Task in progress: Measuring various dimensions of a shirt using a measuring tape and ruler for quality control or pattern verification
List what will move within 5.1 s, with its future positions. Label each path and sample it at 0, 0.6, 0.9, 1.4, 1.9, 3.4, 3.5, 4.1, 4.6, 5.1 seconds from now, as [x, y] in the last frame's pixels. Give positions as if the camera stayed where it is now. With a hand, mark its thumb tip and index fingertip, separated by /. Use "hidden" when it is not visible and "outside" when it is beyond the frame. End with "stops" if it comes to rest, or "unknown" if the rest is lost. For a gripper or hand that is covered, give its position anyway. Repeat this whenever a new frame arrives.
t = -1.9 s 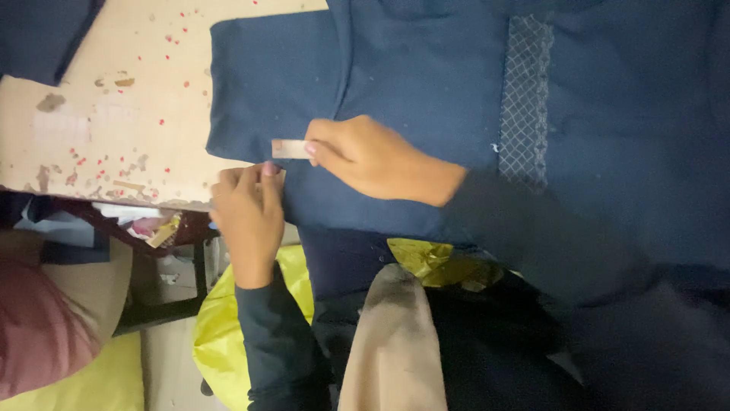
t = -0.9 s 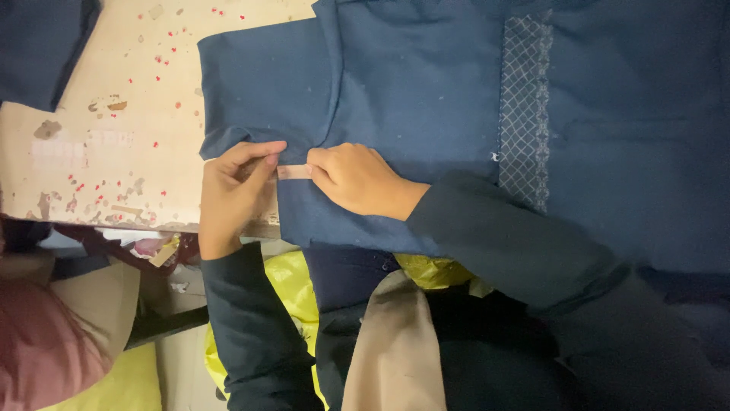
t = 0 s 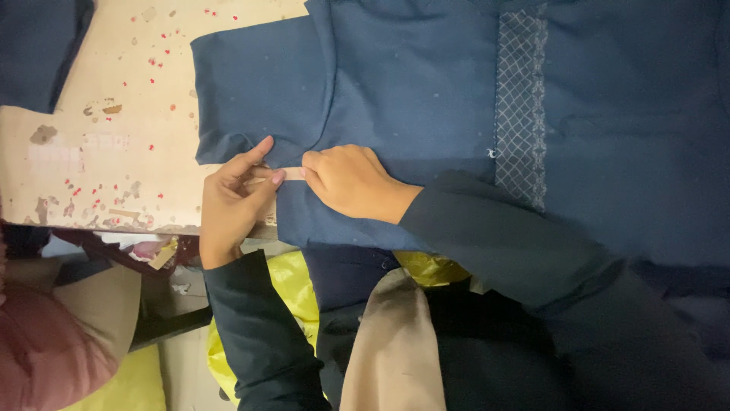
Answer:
multicolored measuring tape: [293, 174] [342, 175] [456, 166] [469, 171] [486, 171] [581, 172] [584, 172] [580, 174] [571, 174] [573, 174]
left hand: [280, 179]/[268, 142] [284, 178]/[275, 142] [284, 172]/[275, 142] [287, 170]/[274, 140] [479, 202]/[483, 148] [552, 228]/[526, 176] stops
right hand: [308, 163]/[321, 183] [359, 169]/[373, 188] [511, 168]/[508, 177] [523, 170]/[536, 178] [518, 170]/[536, 176] outside outside outside outside outside

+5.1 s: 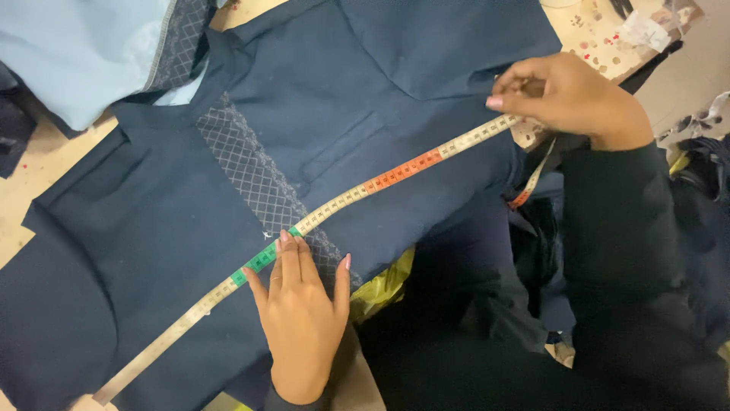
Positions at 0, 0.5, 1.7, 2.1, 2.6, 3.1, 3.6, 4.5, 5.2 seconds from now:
multicolored measuring tape: [331, 208] [328, 210] [332, 213] [332, 208] [329, 209] [336, 203] [292, 229] [285, 305] [301, 293]
left hand: [349, 261]/[296, 239] [347, 261]/[296, 239] [350, 260]/[294, 238] [349, 262]/[298, 240] [350, 261]/[297, 240] [349, 260]/[295, 238] [279, 261]/[256, 241] [300, 277]/[286, 293] [299, 267]/[295, 249]
right hand: [491, 107]/[491, 99] [476, 68]/[497, 72] [564, 122]/[557, 121] [498, 76]/[503, 76] [495, 77]/[500, 77] [500, 75]/[509, 71] [385, 181]/[356, 182] [264, 204]/[229, 180] [223, 133]/[201, 128]

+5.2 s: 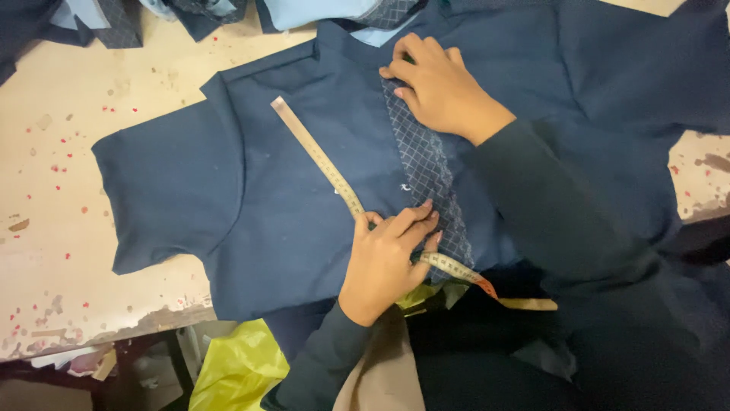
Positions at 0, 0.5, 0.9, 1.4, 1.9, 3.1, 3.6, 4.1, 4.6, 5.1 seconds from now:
multicolored measuring tape: [424, 257] [366, 222] [395, 237] [432, 217] [400, 211] [403, 183] stops
navy shirt with embroidered placket: [427, 166] [425, 164] [422, 164] [419, 145] [419, 145] [424, 174] [426, 172] [428, 170] stops
left hand: [434, 233]/[435, 216] [434, 233]/[429, 222] [409, 211]/[393, 216] [423, 215]/[442, 192] [363, 234]/[387, 192] [204, 261]/[145, 267] [213, 262]/[188, 241] [205, 284]/[186, 234] [194, 311]/[195, 327] [242, 320]/[237, 326]
right hand: [401, 88]/[383, 75] [376, 81]/[385, 76] [354, 84]/[372, 69] [308, 173]/[320, 153] [324, 129]/[320, 121] [332, 95]/[333, 96] [333, 97]/[332, 97] [338, 96]/[333, 98] [336, 97]/[331, 96] [329, 96]/[329, 96]

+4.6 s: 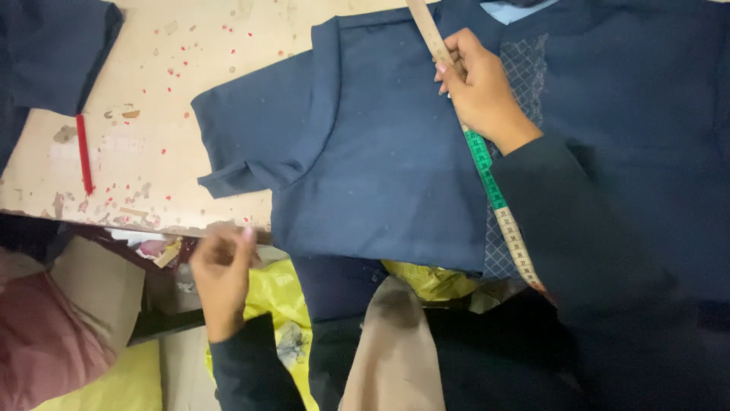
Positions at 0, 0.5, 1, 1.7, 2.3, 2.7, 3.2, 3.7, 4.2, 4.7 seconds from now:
multicolored measuring tape: [484, 169] [482, 167] [468, 207] [425, 233] [432, 232] [447, 187] [467, 201] [465, 203] [465, 205] [445, 204]
left hand: [258, 230]/[254, 244] [290, 255]/[284, 258] [285, 199]/[258, 183] [251, 209]/[269, 182] [282, 204]/[274, 183] [282, 201]/[274, 181] [280, 196]/[274, 178] [280, 196]/[273, 176] [280, 195]/[275, 177] [508, 259]/[502, 194]
right hand: [443, 64]/[438, 62] [437, 62]/[437, 61] [377, 123]/[366, 135] [350, 211]/[364, 230] [358, 207]/[360, 221] [481, 184]/[463, 176] [524, 210]/[514, 198] [521, 214]/[522, 208] [525, 210]/[523, 209] [525, 209]/[523, 212]

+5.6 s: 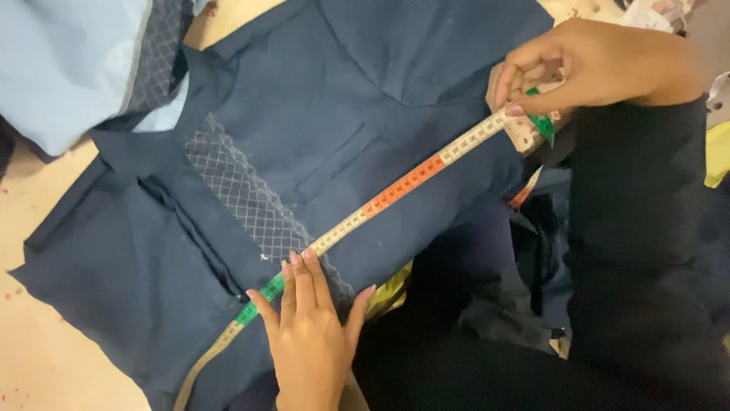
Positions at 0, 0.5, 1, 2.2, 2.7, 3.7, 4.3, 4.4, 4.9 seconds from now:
right hand: [513, 108]/[498, 107] [495, 93]/[494, 91] [498, 95]/[472, 106] [515, 131]/[517, 122] [489, 107]/[471, 98] [490, 95]/[496, 89] [493, 94]/[493, 80] stops

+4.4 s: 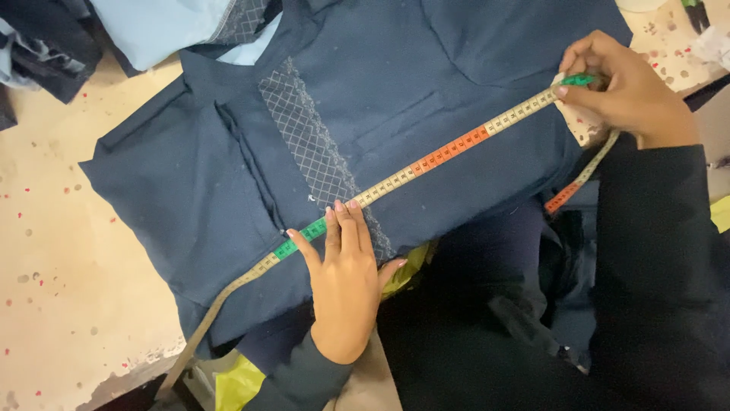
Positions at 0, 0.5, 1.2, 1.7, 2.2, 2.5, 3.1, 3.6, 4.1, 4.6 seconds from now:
multicolored measuring tape: [384, 186] [388, 184] [391, 183] [346, 212] [382, 159] [352, 128] [380, 135] [371, 144] [373, 139] [295, 112]
navy shirt with embroidered placket: [327, 174] [327, 174] [327, 174] [327, 174] [328, 171] [321, 179] [321, 165] [332, 165] [332, 170] [315, 189]
left hand: [402, 262]/[350, 201] [400, 266]/[351, 201] [407, 266]/[350, 202] [346, 234]/[333, 204] [281, 249]/[270, 242] [271, 248]/[273, 248] [36, 341]/[19, 351] [206, 364]/[206, 381] [197, 374]/[191, 388] [340, 259]/[329, 234]
right hand: [556, 87]/[562, 74] [555, 86]/[561, 76] [549, 73]/[534, 68] [359, 222]/[360, 208] [420, 138]/[425, 131] [381, 156]/[362, 114] [319, 178]/[286, 165] [312, 191]/[287, 160] [309, 195]/[286, 159] [301, 115]/[277, 110]

